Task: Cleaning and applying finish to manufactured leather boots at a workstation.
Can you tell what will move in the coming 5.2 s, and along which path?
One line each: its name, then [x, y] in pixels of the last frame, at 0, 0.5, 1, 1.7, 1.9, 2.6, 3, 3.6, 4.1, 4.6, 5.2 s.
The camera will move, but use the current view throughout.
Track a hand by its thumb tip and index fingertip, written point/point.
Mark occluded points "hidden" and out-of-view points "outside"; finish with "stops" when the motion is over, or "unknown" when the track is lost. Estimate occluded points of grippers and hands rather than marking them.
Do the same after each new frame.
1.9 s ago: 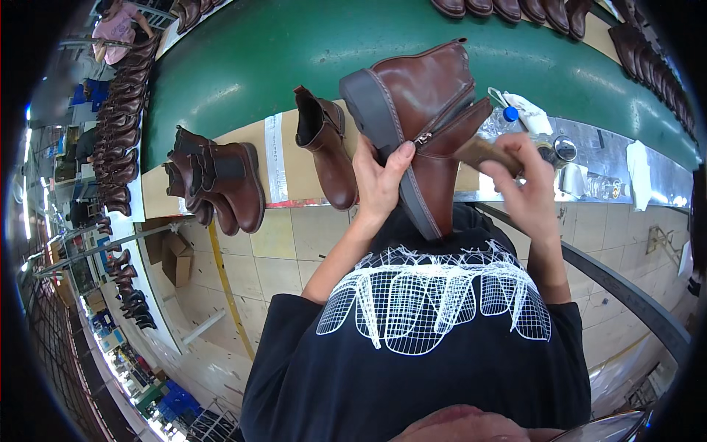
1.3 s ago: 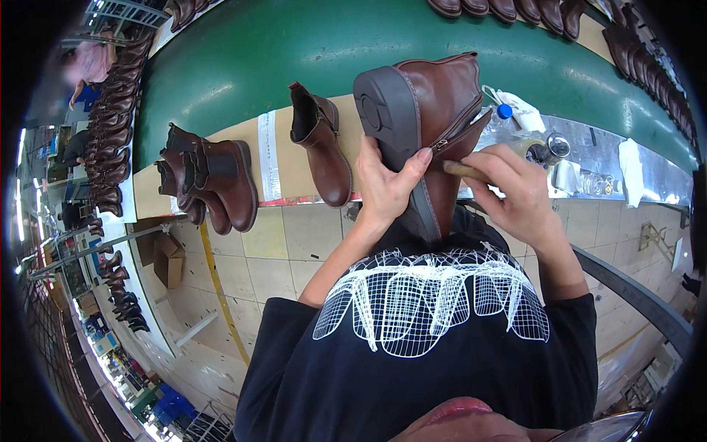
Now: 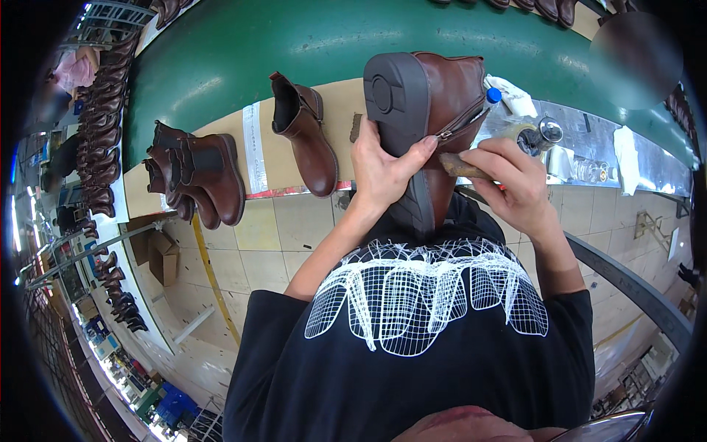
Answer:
brown leather ankle boot: [425, 124] [435, 117] [437, 122] [434, 121] [436, 120] [439, 124] [440, 127] [448, 122] [437, 122] [421, 121] [397, 115]
brown cleaning block: [463, 167] [471, 151] [478, 162] [472, 171] [473, 163] [477, 168] [479, 174] [472, 190] [491, 183] [493, 168] [490, 131]
left hand: [433, 141]/[397, 110] [443, 137]/[406, 100] [443, 143]/[407, 103] [439, 144]/[403, 103] [443, 144]/[406, 102] [447, 148]/[409, 108] [447, 150]/[410, 110] [459, 150]/[415, 104] [445, 147]/[399, 107] [418, 145]/[387, 116] [366, 142]/[362, 128]
right hand: [477, 176]/[469, 155] [475, 172]/[471, 149] [483, 182]/[479, 159] [473, 190]/[471, 167] [470, 183]/[469, 160] [479, 188]/[475, 164] [476, 187]/[475, 165] [486, 183]/[482, 163] [500, 173]/[500, 158] [485, 175]/[494, 153] [490, 134]/[495, 121]

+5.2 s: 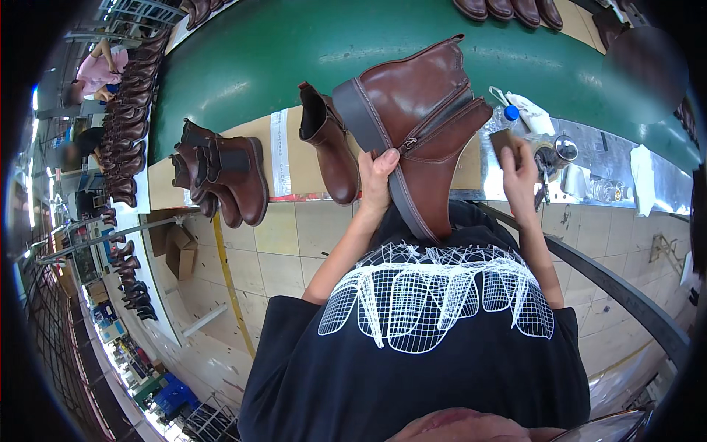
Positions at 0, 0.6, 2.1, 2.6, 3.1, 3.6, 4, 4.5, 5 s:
brown leather ankle boot: [418, 127] [408, 124] [391, 118] [363, 117] [379, 125] [374, 132] [377, 131] [369, 141] [366, 131]
brown cleaning block: [504, 145] [477, 151] stops
metal spray gun with cup: [555, 160] [555, 160] [555, 160] [555, 160] [553, 164] [569, 171] [583, 173] [602, 160] [602, 176]
left hand: [388, 151]/[384, 138] [375, 139]/[395, 123] [357, 117]/[388, 106] [394, 129]/[400, 135] [408, 151]/[406, 160] [397, 168]/[390, 174] [396, 171]/[389, 175] [390, 176]/[381, 185] [359, 118]/[387, 100]
right hand: [506, 149]/[511, 136] [483, 161]/[488, 141] [479, 169]/[479, 155] [531, 218]/[534, 214] [533, 195]/[542, 188] [546, 191]/[552, 189] [553, 201]/[558, 193] [550, 190]/[556, 182] [559, 189]/[562, 163]

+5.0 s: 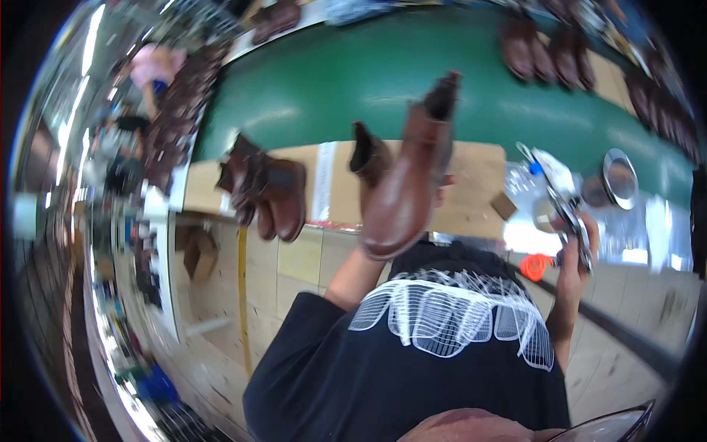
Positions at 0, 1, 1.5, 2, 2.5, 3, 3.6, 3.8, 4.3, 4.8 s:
brown leather ankle boot: [412, 171] [461, 177] [468, 184] [481, 190] [483, 182] [487, 188] [478, 188] [479, 189] [475, 189] [471, 186]
metal spray gun with cup: [583, 204] [561, 207] [565, 203] [562, 189] [544, 159] [516, 155] [498, 159] [493, 159] [487, 163] [485, 163]
left hand: [409, 158]/[434, 147] [438, 185]/[404, 142] [445, 180]/[415, 138] [465, 183]/[433, 132] [469, 181]/[454, 115] [474, 186]/[478, 177] [465, 177]/[464, 171] [466, 174]/[464, 158] [461, 166]/[473, 160] [451, 170]/[453, 157]
right hand: [571, 240]/[575, 216] [565, 228]/[565, 197] [564, 231]/[562, 203] [569, 216]/[565, 187] [563, 181]/[551, 158] [530, 186]/[524, 160] [515, 193]/[503, 162] [511, 194]/[499, 164] [505, 197]/[495, 167] [502, 200]/[492, 169]

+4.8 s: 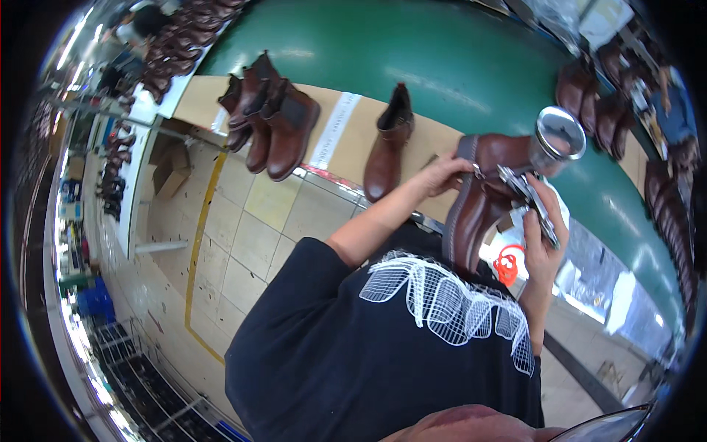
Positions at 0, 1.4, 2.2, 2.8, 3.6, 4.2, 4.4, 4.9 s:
brown leather ankle boot: [483, 188] [490, 177] [486, 111] [487, 114] [482, 144] [486, 141] [486, 139] [475, 151]
metal spray gun with cup: [539, 175] [558, 183] [547, 200] [557, 208] [571, 235] [557, 225] [568, 224] [576, 220]
left hand: [471, 165]/[474, 155] [483, 160]/[474, 123] [482, 123]/[428, 76] [484, 123]/[429, 76] [468, 125]/[441, 95] [472, 128]/[457, 93] [471, 127]/[458, 93] [456, 122]/[469, 120]
right hand: [529, 213]/[531, 181] [547, 213]/[552, 185] [528, 232]/[535, 207] [534, 236]/[542, 214] [563, 249]/[567, 228] [541, 253]/[549, 233] [553, 249]/[558, 229] [561, 235]/[567, 220]

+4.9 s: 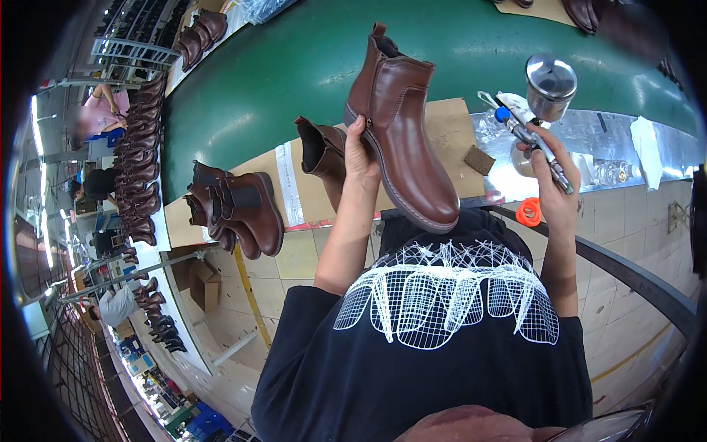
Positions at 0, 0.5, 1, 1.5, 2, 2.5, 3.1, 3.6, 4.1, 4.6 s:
brown leather ankle boot: [400, 127] [397, 140] [425, 128] [431, 141] [417, 146] stops
brown leather ankle boot: [324, 160] [324, 160] [324, 160] [324, 160] [324, 160] [315, 166] [315, 158] [306, 158] [301, 152] [275, 136]
metal spray gun with cup: [538, 127] [509, 143] [509, 140] [525, 152] [518, 141] [511, 145] [514, 143] [523, 144] [522, 173] [467, 197]
left hand: [361, 118]/[377, 102] [362, 123]/[389, 117] [383, 117]/[398, 105] [407, 90]/[416, 89] [321, 199]/[314, 197] [315, 185]/[344, 174] [318, 170]/[346, 144] [335, 179]/[345, 151] [349, 175]/[348, 138] [343, 167]/[338, 129]
right hand: [532, 154]/[529, 133] [509, 169]/[506, 151] [507, 162]/[506, 147] [523, 169]/[521, 154] [518, 163]/[514, 147] [511, 164]/[507, 149] [514, 165]/[509, 148] [527, 179]/[518, 150] [522, 219]/[516, 178] [459, 243]/[462, 204]

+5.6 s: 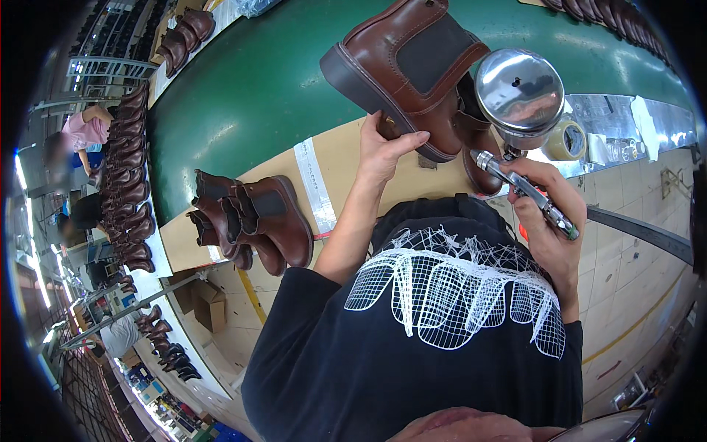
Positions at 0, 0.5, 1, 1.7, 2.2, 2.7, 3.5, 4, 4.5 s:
brown leather ankle boot: [407, 77] [409, 81] [408, 106] [409, 107] [418, 101] [419, 99] [418, 100] [414, 89] [420, 94]
metal spray gun with cup: [518, 152] [559, 146] [576, 150] [568, 142] [574, 152] [574, 158] [581, 158] [571, 163] [595, 156]
left hand: [425, 136]/[402, 100] [414, 133]/[399, 95] [371, 118]/[400, 104] [363, 117]/[396, 105] [391, 128]/[408, 116] [389, 122]/[409, 114] [383, 113]/[408, 103] [389, 115]/[409, 105] [387, 108]/[413, 100]
right hand: [509, 202]/[510, 171] [554, 186]/[545, 158] [566, 192]/[563, 161] [559, 158]/[560, 136] [570, 186]/[567, 158] [567, 188]/[565, 164] [574, 188]/[572, 162] [560, 206]/[561, 174] [588, 196]/[579, 162]

